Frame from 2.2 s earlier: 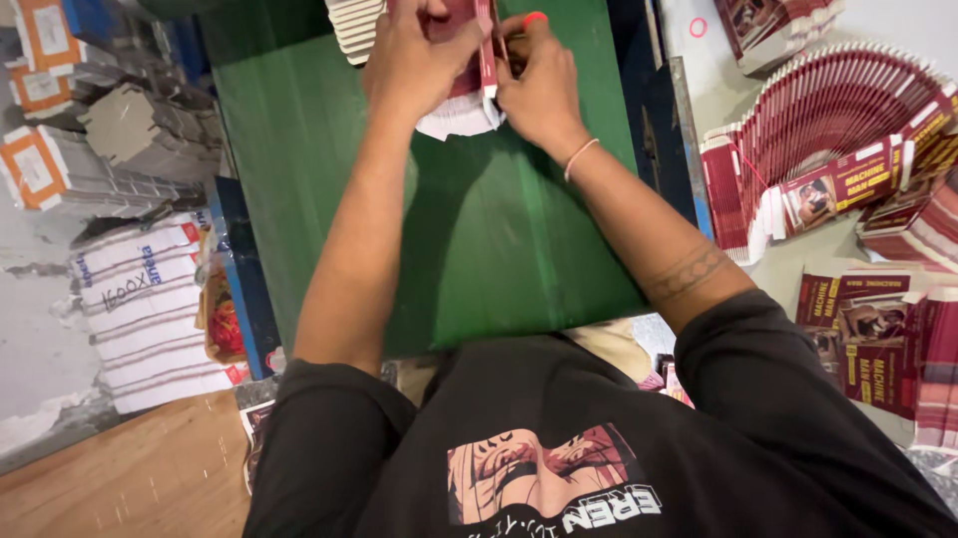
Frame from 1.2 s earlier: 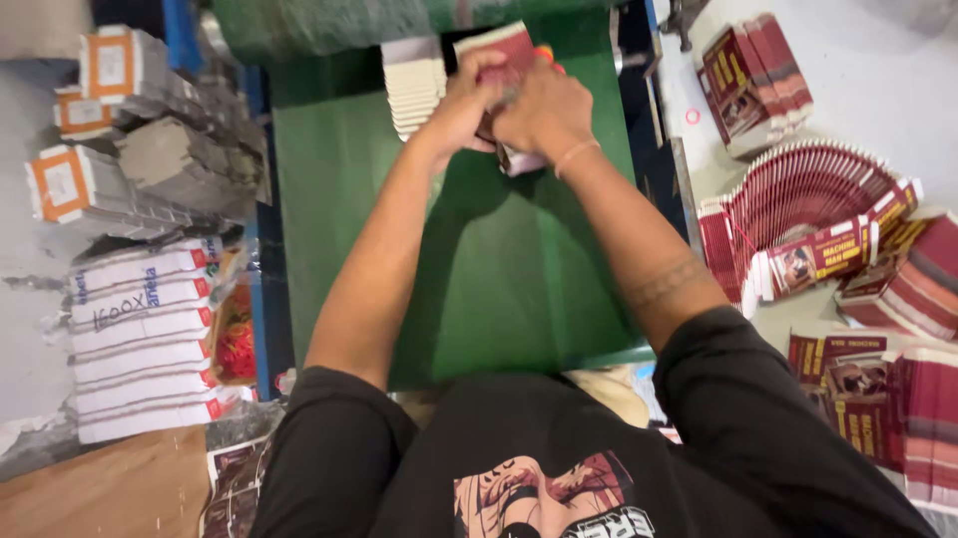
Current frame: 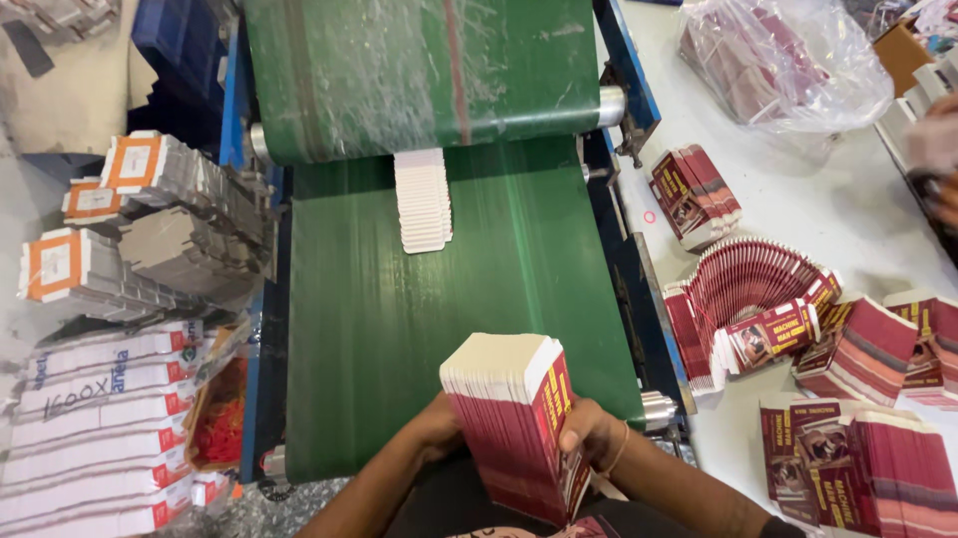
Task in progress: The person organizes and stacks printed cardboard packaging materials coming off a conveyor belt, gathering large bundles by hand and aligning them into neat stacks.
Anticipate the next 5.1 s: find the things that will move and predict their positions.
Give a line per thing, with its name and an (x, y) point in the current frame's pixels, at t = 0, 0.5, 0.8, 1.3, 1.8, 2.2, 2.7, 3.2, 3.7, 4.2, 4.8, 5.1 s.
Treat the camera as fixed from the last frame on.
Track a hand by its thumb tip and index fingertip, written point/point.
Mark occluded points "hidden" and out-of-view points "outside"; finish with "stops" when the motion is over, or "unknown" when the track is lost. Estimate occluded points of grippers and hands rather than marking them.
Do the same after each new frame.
bundle of maroon printed cartons: (516, 423) (519, 447) (537, 398) (497, 379) (518, 329) (547, 298) (548, 327) (875, 348) (853, 346) (832, 343) stops
bundle of maroon printed cartons: (424, 200) (424, 200) (424, 200) (424, 200) (424, 200) (424, 200) (424, 200) (424, 200) (424, 200) (411, 241) stops
left hand: (503, 399)/(509, 376) (506, 414)/(512, 381) (462, 375)/(474, 378) (433, 361)/(451, 309) (503, 406)/(478, 388) (499, 389)/(496, 367) (474, 371)/(478, 364) (495, 389)/(498, 379) (390, 341)/(366, 315) (421, 255)/(391, 237) (423, 273)/(388, 244) (427, 279)/(392, 249)
right hand: (570, 440)/(505, 394) (579, 465)/(508, 420) (585, 428)/(517, 356) (520, 434)/(512, 340) (530, 336)/(511, 336) (560, 306)/(546, 297) (563, 362)/(577, 316) (846, 327)/(860, 337) (547, 314)/(534, 306) (436, 257)/(450, 229) (440, 274)/(448, 246) (444, 282)/(454, 256)

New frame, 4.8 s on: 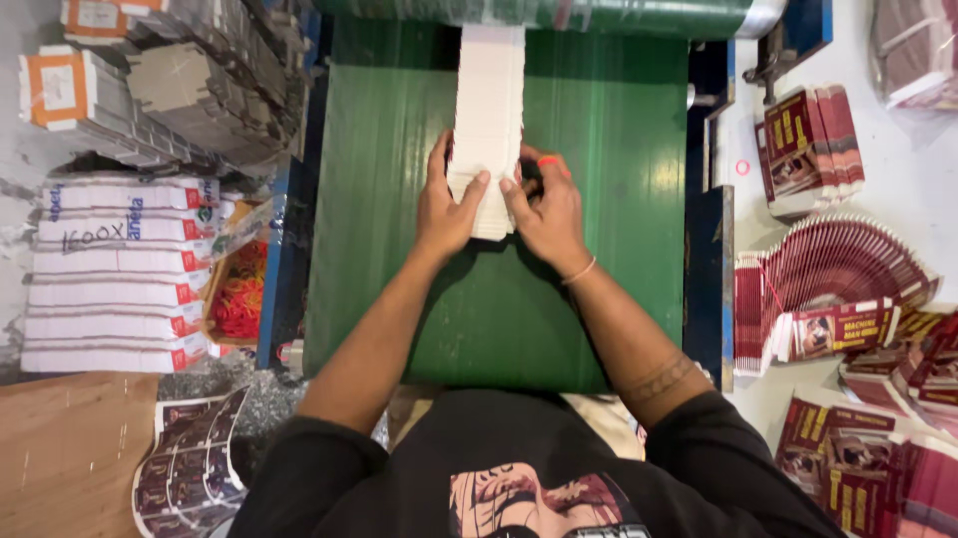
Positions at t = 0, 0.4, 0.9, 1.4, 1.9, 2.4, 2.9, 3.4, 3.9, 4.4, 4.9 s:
bundle of maroon printed cartons: (488, 131) (492, 140) (494, 156) (487, 149) (494, 126) (492, 169) (580, 131) (581, 119) (591, 100) (606, 100) (559, 341)
left hand: (484, 175)/(446, 132) (488, 184)/(450, 140) (492, 200)/(454, 156) (489, 167)/(453, 137) (487, 100)/(471, 78) (483, 159)/(465, 116) (552, 204)/(569, 129) (602, 119)/(568, 73) (612, 87)/(573, 51) (609, 120)/(607, 67) (541, 299)/(549, 305)
right hand: (506, 181)/(521, 149) (509, 192)/(525, 162) (511, 206)/(526, 176) (506, 123)/(525, 69) (498, 81)/(502, 51) (494, 137)/(512, 107) (605, 164)/(612, 124) (610, 133)/(615, 118) (546, 162)/(620, 103) (585, 125)/(639, 88) (628, 373)/(568, 318)

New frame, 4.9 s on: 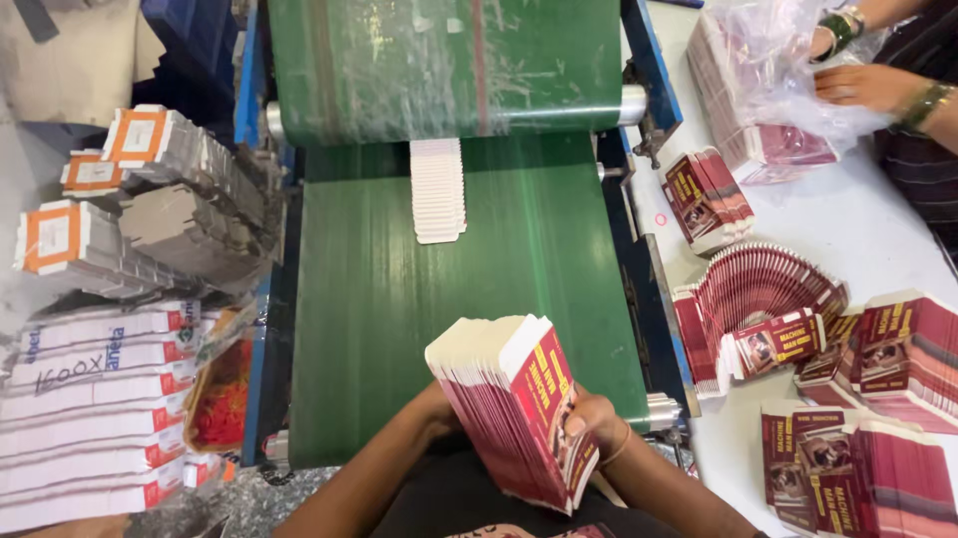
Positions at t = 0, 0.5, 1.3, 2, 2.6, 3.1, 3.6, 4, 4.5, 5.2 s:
bundle of maroon printed cartons: (513, 411) (509, 439) (486, 383) (517, 321) (547, 313) (533, 328) (550, 333) (540, 347) (536, 354) (672, 319)
left hand: (498, 375)/(508, 380) (495, 388)/(501, 401) (449, 387)/(496, 337) (509, 391)/(491, 383) (484, 394)/(481, 358) (519, 364)/(509, 273) (528, 374)/(500, 277) (499, 327)/(491, 327) (495, 325)/(487, 323) (483, 347)/(487, 340)
right hand: (571, 429)/(514, 385) (580, 448)/(518, 420) (510, 433)/(503, 355) (544, 335)/(526, 323) (577, 322)/(556, 302) (545, 374)/(546, 284) (549, 365)/(587, 284) (535, 392)/(541, 309) (534, 399)/(542, 320) (656, 362)/(714, 313)

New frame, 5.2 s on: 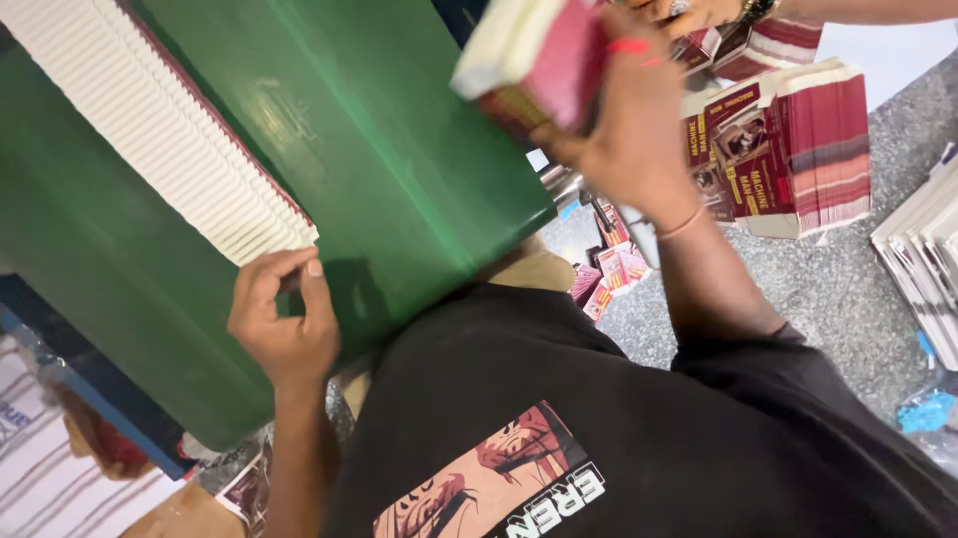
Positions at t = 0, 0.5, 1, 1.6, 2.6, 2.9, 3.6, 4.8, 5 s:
bundle of maroon printed cartons: (546, 63) (681, 25) (618, 77) stops
bundle of maroon printed cartons: (165, 134) (165, 134) (166, 203) (134, 99) (167, 6) outside outside (401, 334) (404, 332)
left hand: (312, 258)/(309, 248) (268, 257)/(262, 251) (218, 306)/(177, 274) (17, 99)/(72, 89) outside outside outside (354, 299)/(369, 266) (347, 303)/(366, 268)
right hand: (545, 138)/(601, 24) (634, 65)/(723, 5) (251, 259)/(247, 217) (29, 83)/outside (199, 0)/outside (216, 3)/outside (184, 74)/outside (466, 356)/(376, 332) (474, 345)/(385, 338)

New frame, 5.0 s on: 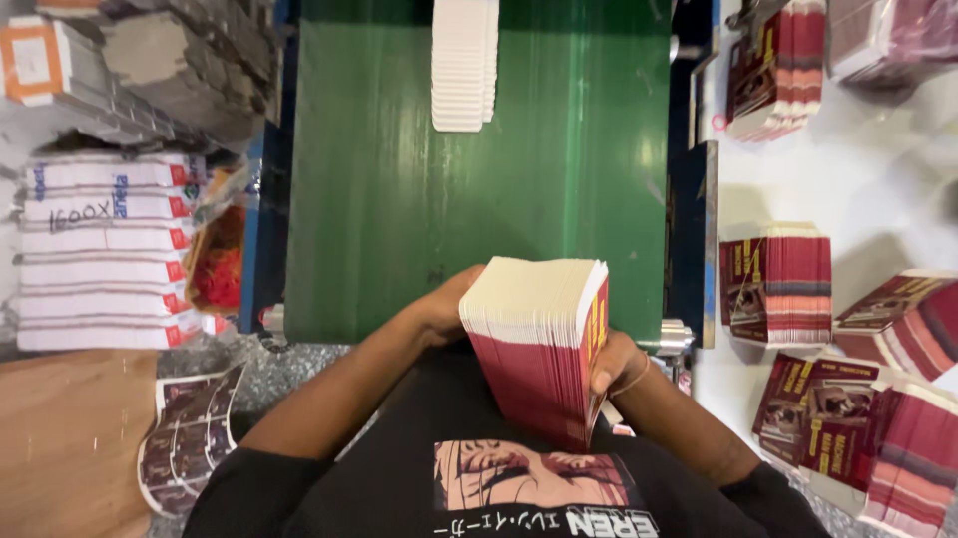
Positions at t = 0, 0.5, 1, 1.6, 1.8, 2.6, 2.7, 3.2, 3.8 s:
bundle of maroon printed cartons: (539, 348) (542, 342) (527, 301) (543, 289) (563, 242) (598, 195) (565, 195) (581, 238) (717, 219)
left hand: (521, 299)/(541, 288) (507, 282)/(525, 278) (463, 324)/(479, 216) (518, 308)/(537, 291) (541, 321)/(526, 294) (485, 266)/(492, 242) (489, 250)/(491, 217) (571, 269)/(591, 177) (504, 239)/(496, 205)
right hand: (604, 384)/(538, 337) (601, 373)/(527, 305) (542, 362)/(528, 274) (550, 327)/(531, 276) (577, 272)/(555, 264) (593, 229)/(631, 185) (571, 242)/(616, 185) (577, 279)/(623, 194) (800, 186)/(752, 176)

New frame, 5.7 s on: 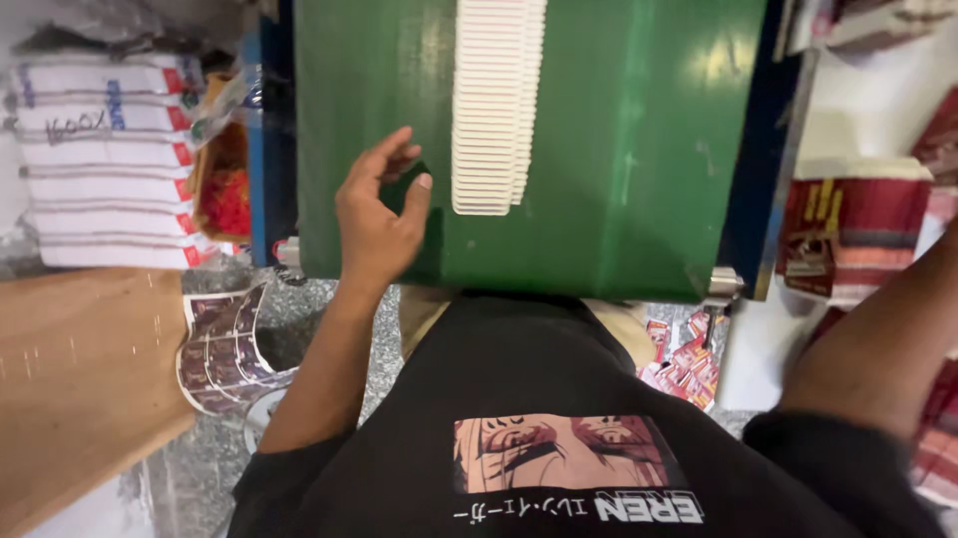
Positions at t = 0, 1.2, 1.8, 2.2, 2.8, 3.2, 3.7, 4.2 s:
bundle of maroon printed cartons: (495, 105) (470, 29) (531, 90) outside outside outside (572, 163) (536, 261)
left hand: (422, 179)/(404, 132) outside (497, 193)/(512, 97) outside outside outside (534, 198)/(583, 74) (513, 184)/(539, 156)
right hand: (875, 110)/(947, 74) outside (569, 126)/(587, 44) outside (550, 65)/outside (565, 22)/outside (608, 187)/(621, 120) (578, 316)/(587, 227)

